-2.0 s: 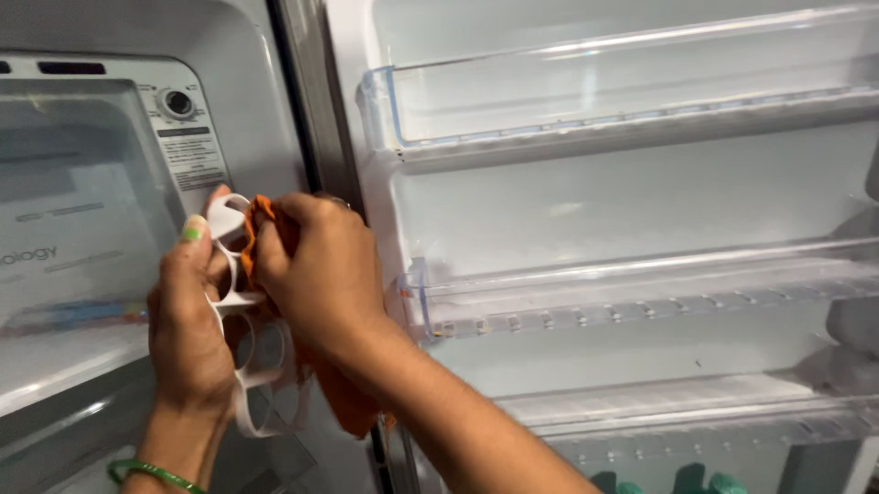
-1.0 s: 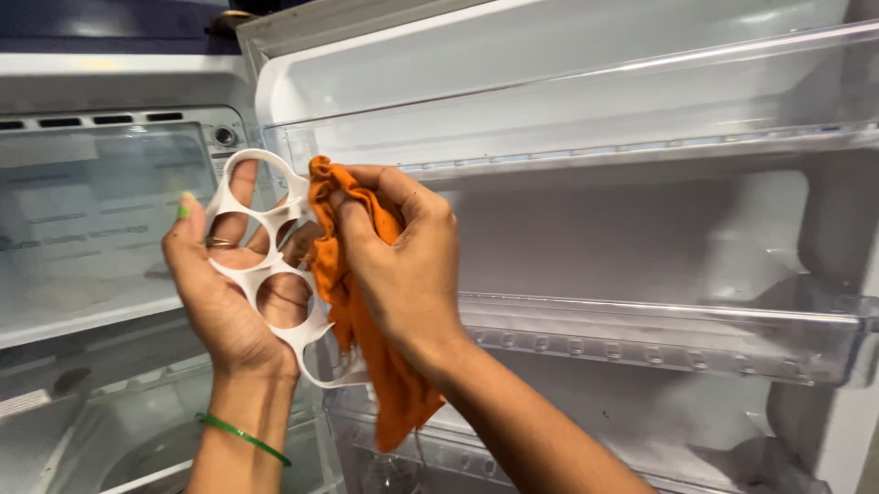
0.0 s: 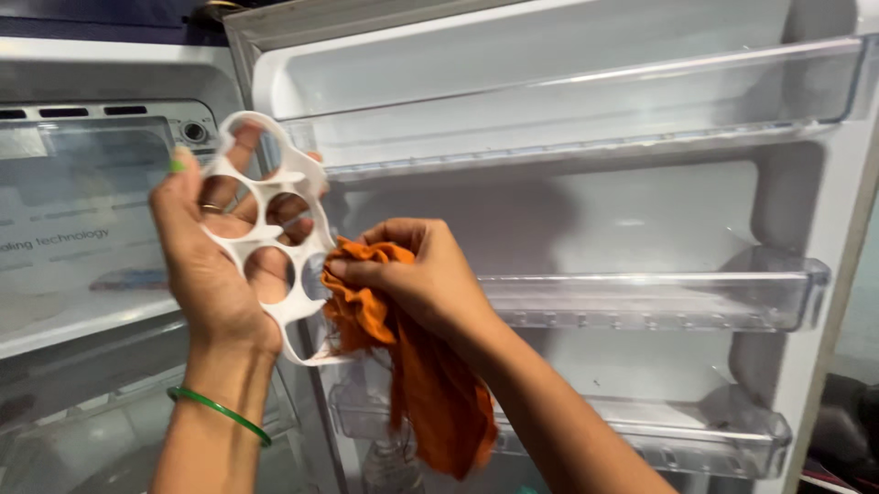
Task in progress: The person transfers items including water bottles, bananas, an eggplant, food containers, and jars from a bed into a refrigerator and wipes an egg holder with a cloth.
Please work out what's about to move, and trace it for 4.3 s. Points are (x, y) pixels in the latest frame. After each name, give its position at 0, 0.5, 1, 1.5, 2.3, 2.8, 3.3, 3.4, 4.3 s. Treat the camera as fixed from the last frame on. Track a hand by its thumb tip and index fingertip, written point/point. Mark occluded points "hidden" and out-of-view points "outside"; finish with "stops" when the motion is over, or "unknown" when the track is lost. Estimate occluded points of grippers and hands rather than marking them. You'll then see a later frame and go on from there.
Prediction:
white plastic egg holder: (275, 239) (247, 253) (214, 244) (237, 225) (143, 210) (112, 259) (142, 291) (164, 290) (111, 261)
orange cloth: (412, 350) (372, 365) (328, 359) (263, 353) (179, 358) (196, 385) (206, 364) (220, 366) (173, 349)
left hand: (172, 166)/(251, 132) (133, 178)/(217, 150) (88, 150)/(198, 137) (141, 205)/(242, 190) (28, 200)/(155, 159) outside/(89, 165) (49, 208)/(151, 191) (62, 212)/(122, 185) (79, 216)/(96, 213)
right hand: (338, 253)/(347, 252) (306, 259)/(324, 256) (294, 271)/(292, 268) (236, 273)/(211, 237) (162, 243)/(167, 225) (199, 294)/(192, 274) (161, 238)/(163, 249) (177, 240)/(187, 255) (184, 296)/(156, 256)

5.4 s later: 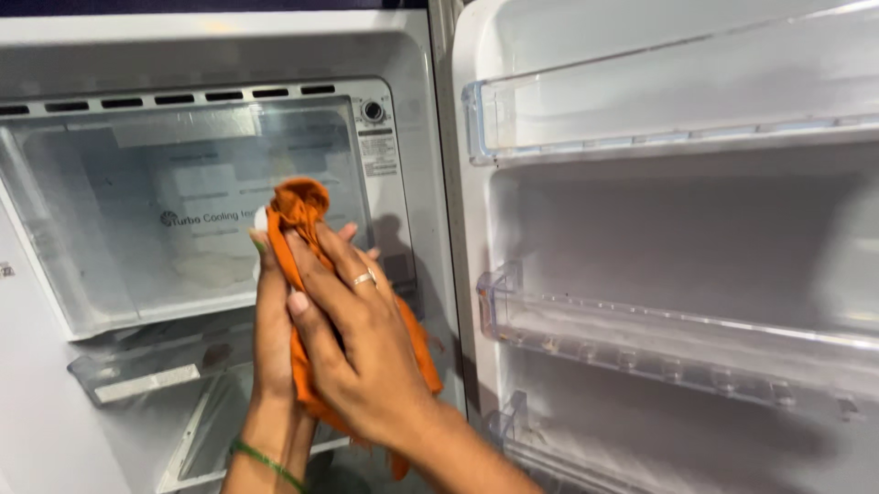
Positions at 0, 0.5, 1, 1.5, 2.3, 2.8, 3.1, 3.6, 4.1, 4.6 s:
white plastic egg holder: (262, 222) (309, 283) (309, 301) (275, 281) (319, 281) (318, 303) (316, 293) (350, 329) (341, 343) (349, 336)
orange cloth: (309, 309) (337, 310) (334, 347) (330, 367) (344, 342) (339, 345) (332, 308) (366, 342) (357, 364) (355, 371)
left hand: (252, 249)/(322, 217) (256, 270)/(336, 240) (245, 271)/(301, 243) (218, 243)/(276, 221) (290, 253)/(348, 248) (282, 261)/(340, 247) (289, 232)/(346, 230) (334, 278)/(349, 244) (324, 280)/(353, 270) (328, 270)/(355, 263)
right hand: (298, 301)/(292, 239) (330, 262)/(327, 235) (341, 296)/(340, 269) (350, 327)/(345, 319) (347, 299)/(339, 247) (343, 280)/(336, 241) (336, 259)/(331, 232) (379, 266)/(375, 226) (356, 293)/(355, 254) (359, 297)/(358, 255)

